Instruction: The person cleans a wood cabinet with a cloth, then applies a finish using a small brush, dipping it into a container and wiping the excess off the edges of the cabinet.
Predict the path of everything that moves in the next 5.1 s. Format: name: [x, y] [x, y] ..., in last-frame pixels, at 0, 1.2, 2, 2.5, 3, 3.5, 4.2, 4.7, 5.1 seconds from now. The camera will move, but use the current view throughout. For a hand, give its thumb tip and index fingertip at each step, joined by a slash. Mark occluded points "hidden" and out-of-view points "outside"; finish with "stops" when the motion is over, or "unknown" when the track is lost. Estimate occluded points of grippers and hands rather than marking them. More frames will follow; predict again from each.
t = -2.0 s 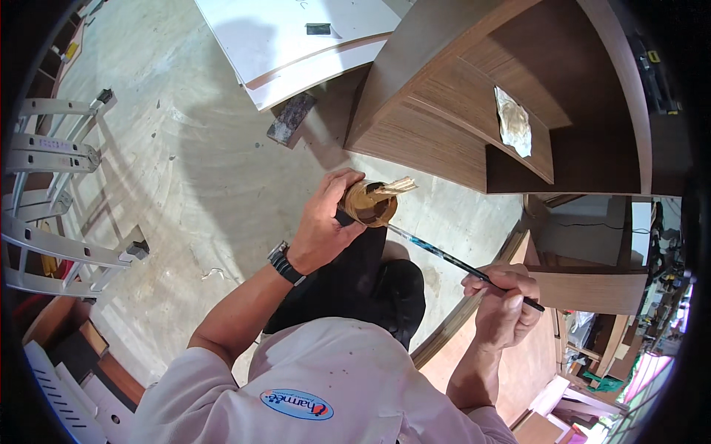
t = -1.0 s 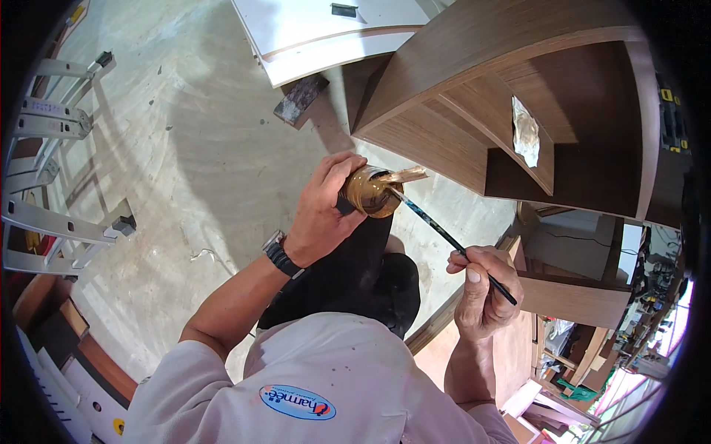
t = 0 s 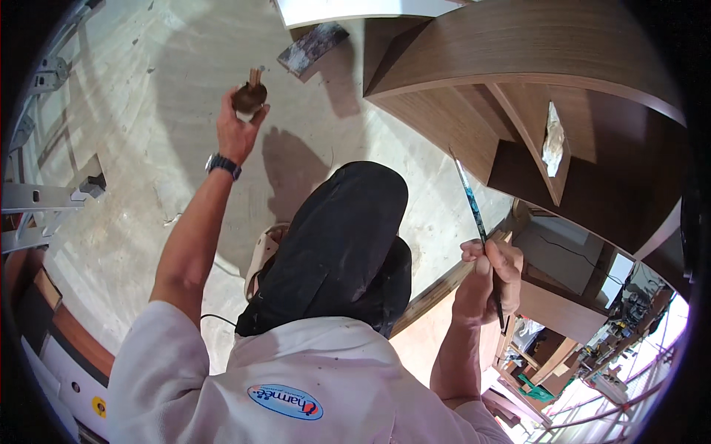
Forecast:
small can of brown finish with stir stick: [249, 98] [245, 82] stops
thin black and blue paintbrush: [479, 225] [371, 143] [372, 136] [374, 137] [372, 136] [368, 137] [368, 136] stops
left hand: [270, 107]/[244, 87] [262, 87]/[238, 71] stops
right hand: [488, 264]/[491, 246] [361, 155]/[364, 133] [362, 143]/[365, 123] [363, 143]/[367, 124] [360, 142]/[366, 122] [357, 141]/[364, 123] [357, 141]/[363, 122] [356, 139]/[364, 119] [355, 134]/[361, 118]

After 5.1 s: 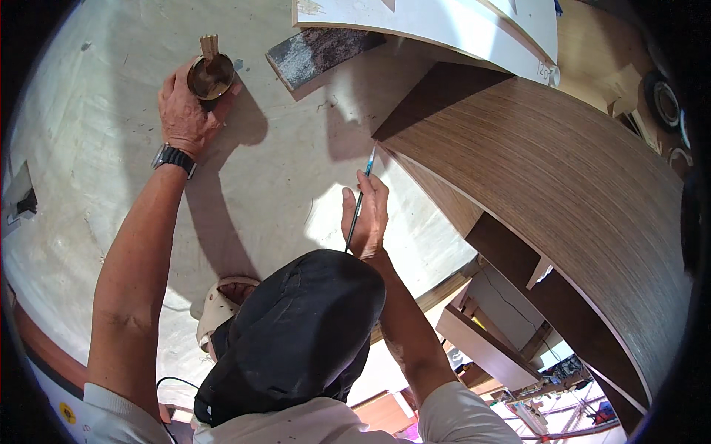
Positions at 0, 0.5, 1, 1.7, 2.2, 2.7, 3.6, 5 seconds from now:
small can of brown finish with stir stick: [210, 79] [215, 77] [225, 75] [221, 77] [219, 77] [218, 78] [219, 77] [209, 68]
thin black and blue paintbrush: [362, 194] [443, 153] [397, 107] [393, 86] [392, 88] [391, 88] [393, 89] [400, 244]
right hand: [347, 192]/[361, 174] [397, 143]/[400, 144] [384, 108]/[389, 116] [379, 113]/[381, 112] [380, 117]/[385, 120] [379, 121]/[385, 121] [383, 117]/[386, 121] [381, 219]/[381, 213]

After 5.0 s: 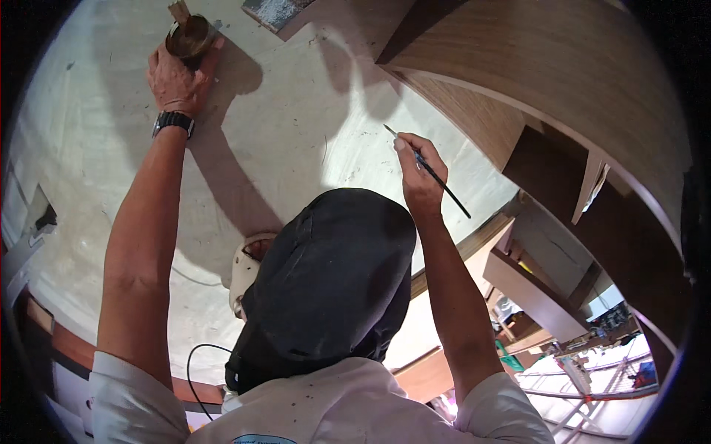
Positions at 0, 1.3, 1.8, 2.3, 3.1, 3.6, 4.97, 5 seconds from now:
small can of brown finish with stir stick: [190, 40] [194, 42] [197, 37] [185, 36] [185, 36] [187, 34] [271, 59] [271, 59]
thin black and blue paintbrush: [427, 169] [387, 206] [348, 164] [338, 128] [341, 117] [354, 169] [346, 111] [346, 110]
left hand: [220, 47]/[184, 33] [214, 50]/[182, 36] [211, 40]/[170, 27] [204, 43]/[158, 32] [206, 43]/[159, 23] [203, 52]/[168, 26] [260, 111]/[242, 88] [259, 111]/[241, 87]
right hand: [401, 144]/[400, 139] [382, 187]/[391, 171] [341, 152]/[367, 136] [331, 114]/[364, 100] [339, 103]/[367, 96] [350, 153]/[374, 147] [346, 100]/[369, 92] [346, 99]/[369, 92]

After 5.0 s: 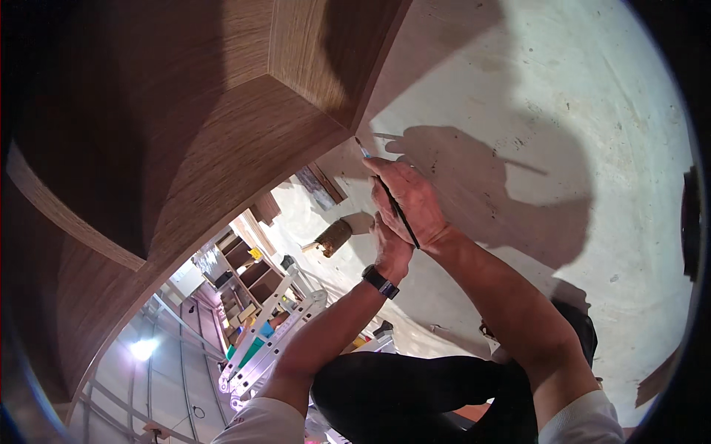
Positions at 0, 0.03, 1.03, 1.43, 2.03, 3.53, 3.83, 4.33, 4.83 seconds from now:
thin black and blue paintbrush: [387, 192] [386, 191] [384, 191] [385, 191] [387, 190] [389, 189] [389, 189] [387, 188] [393, 220]
right hand: [375, 189]/[369, 163] [375, 189]/[369, 163] [375, 188]/[368, 161] [379, 184]/[368, 161] [380, 183]/[369, 161] [378, 185]/[369, 160] [380, 185]/[369, 160] [379, 185]/[367, 160] [375, 216]/[373, 198]

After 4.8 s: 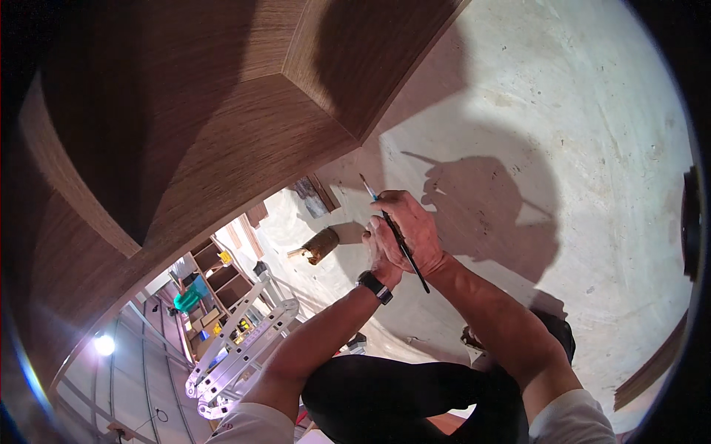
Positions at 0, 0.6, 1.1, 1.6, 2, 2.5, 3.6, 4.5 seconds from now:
small can of brown finish with stir stick: [320, 245] [320, 245] [320, 245] [320, 246] [317, 250] [220, 438] hidden hidden
thin black and blue paintbrush: [392, 230] [557, 349] hidden hidden hidden hidden hidden hidden
left hand: [404, 227]/[398, 220] [422, 202]/[382, 207] [351, 236]/[340, 239] [342, 222]/[325, 220] [341, 226]/[325, 222] [313, 384]/[258, 352] unknown
right hand: [375, 224]/[377, 207] [547, 320]/[549, 307] unknown

